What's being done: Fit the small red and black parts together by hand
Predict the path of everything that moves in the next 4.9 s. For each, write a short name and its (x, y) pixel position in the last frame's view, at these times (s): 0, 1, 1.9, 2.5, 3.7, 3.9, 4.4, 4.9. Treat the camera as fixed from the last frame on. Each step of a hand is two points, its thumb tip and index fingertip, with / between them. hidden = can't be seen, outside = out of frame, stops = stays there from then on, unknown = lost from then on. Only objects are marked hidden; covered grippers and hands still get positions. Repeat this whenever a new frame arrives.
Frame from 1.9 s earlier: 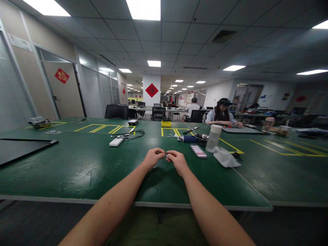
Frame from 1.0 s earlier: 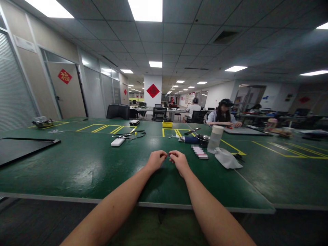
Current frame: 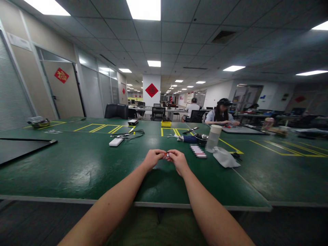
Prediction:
left hand: (165, 156)/(167, 154) (165, 156)/(167, 155) (165, 157)/(165, 156) (164, 157)/(165, 155) (160, 148)/(164, 154) (162, 150)/(164, 154) (165, 157)/(165, 157) (160, 148)/(164, 155)
right hand: (169, 154)/(168, 153) (168, 156)/(166, 153) (166, 157)/(167, 156) (168, 156)/(168, 153) (176, 148)/(168, 154) (173, 149)/(168, 154) (165, 159)/(166, 156) (175, 148)/(169, 154)

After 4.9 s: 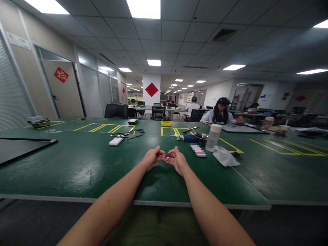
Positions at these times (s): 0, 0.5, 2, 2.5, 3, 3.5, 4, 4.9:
left hand: (160, 147)/(164, 154) (157, 146)/(164, 155) (158, 147)/(164, 154) (161, 149)/(165, 154) (164, 155)/(164, 153) (164, 156)/(165, 153) (164, 153)/(165, 158) (95, 160)/(93, 163)
right hand: (175, 147)/(169, 153) (179, 147)/(169, 154) (180, 147)/(170, 153) (177, 147)/(169, 153) (167, 157)/(167, 154) (168, 156)/(169, 153) (167, 154)/(166, 152) (165, 155)/(164, 159)

